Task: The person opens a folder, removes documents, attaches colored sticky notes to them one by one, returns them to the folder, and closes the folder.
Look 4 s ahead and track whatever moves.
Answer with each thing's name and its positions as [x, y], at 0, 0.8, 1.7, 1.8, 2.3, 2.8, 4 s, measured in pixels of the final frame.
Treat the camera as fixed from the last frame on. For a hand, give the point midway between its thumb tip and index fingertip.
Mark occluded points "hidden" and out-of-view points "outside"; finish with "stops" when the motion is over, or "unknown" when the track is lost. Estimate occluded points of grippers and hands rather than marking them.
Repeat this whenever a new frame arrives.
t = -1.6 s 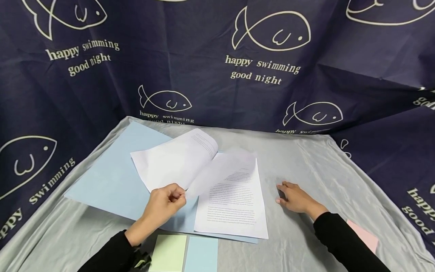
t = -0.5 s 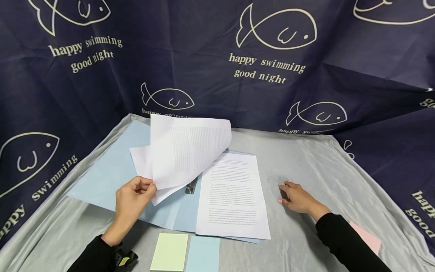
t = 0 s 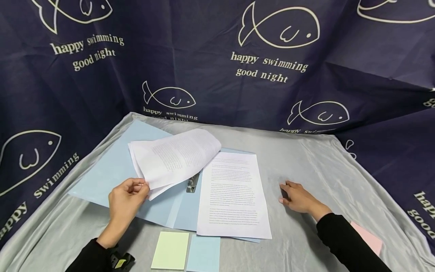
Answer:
left hand: [143, 185] [136, 183] [186, 217] [189, 220] [192, 233] [189, 235] [189, 234]

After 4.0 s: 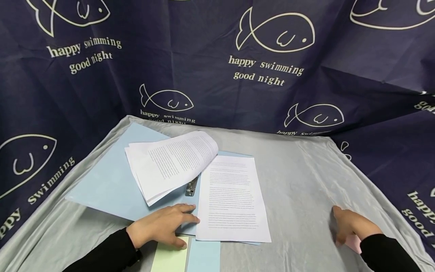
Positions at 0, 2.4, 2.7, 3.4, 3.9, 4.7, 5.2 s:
pink sticky note pad: hidden hidden [339, 231] [293, 198] [257, 197] [229, 197] [228, 196]
left hand: [188, 237] [189, 236] [192, 232] [209, 224] [223, 212] [226, 199] [225, 198]

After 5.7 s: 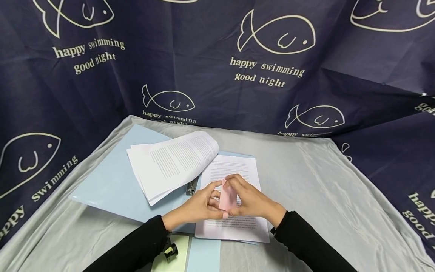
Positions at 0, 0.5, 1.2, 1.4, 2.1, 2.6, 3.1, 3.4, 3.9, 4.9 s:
pink sticky note pad: [227, 197] [225, 198] [219, 197] [220, 196] [219, 199] [218, 202] stops
single pink sticky note: hidden hidden hidden hidden [229, 188] [231, 190] [234, 190] [236, 191] [239, 191] [250, 185]
left hand: [224, 199] [223, 200] [214, 199] [215, 198] [212, 201] [212, 201] [212, 203] stops
right hand: [225, 202] [225, 204] [228, 196] [228, 195] [230, 191] [233, 188] [237, 188] [240, 190] [244, 189] [256, 183]

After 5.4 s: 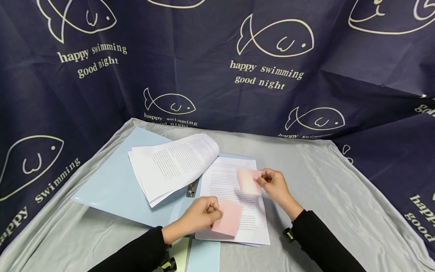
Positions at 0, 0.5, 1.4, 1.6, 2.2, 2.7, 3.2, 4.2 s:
pink sticky note pad: [227, 218] [245, 253] [245, 257] stops
single pink sticky note: [249, 181] [233, 175] [228, 178] [227, 179] [225, 182] [224, 183] [227, 183] [228, 186]
left hand: [217, 219] [240, 247] [227, 229] [221, 226] [220, 226] [217, 228] [212, 230] [212, 229]
right hand: [254, 180] [237, 175] [229, 184] [228, 186] [223, 194] [224, 195] [220, 194] [230, 188]

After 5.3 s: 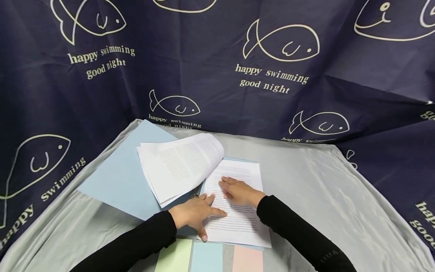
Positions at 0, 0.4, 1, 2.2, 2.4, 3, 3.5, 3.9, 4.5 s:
green sticky note pad: [174, 257] [174, 257] [174, 257] [174, 257] [174, 257] [183, 254] [184, 254] [190, 238] [221, 207]
left hand: [214, 231] [215, 231] [215, 231] [204, 235] [190, 247] [179, 264] [182, 266] [185, 245] [216, 212]
right hand: [221, 192] [224, 191] [238, 192] [245, 190] [246, 189] unknown

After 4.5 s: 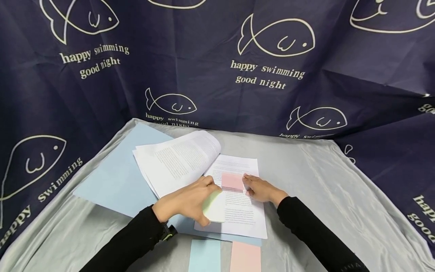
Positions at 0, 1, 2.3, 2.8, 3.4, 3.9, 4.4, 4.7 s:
green sticky note pad: [213, 206] [220, 197] [224, 193] [225, 193] [224, 194] stops
left hand: [212, 210] [218, 200] [217, 191] [217, 190] [217, 191] [223, 190] stops
right hand: [243, 186] [230, 189] [228, 197] [227, 199] [233, 190] [237, 185] [227, 194] [233, 191]

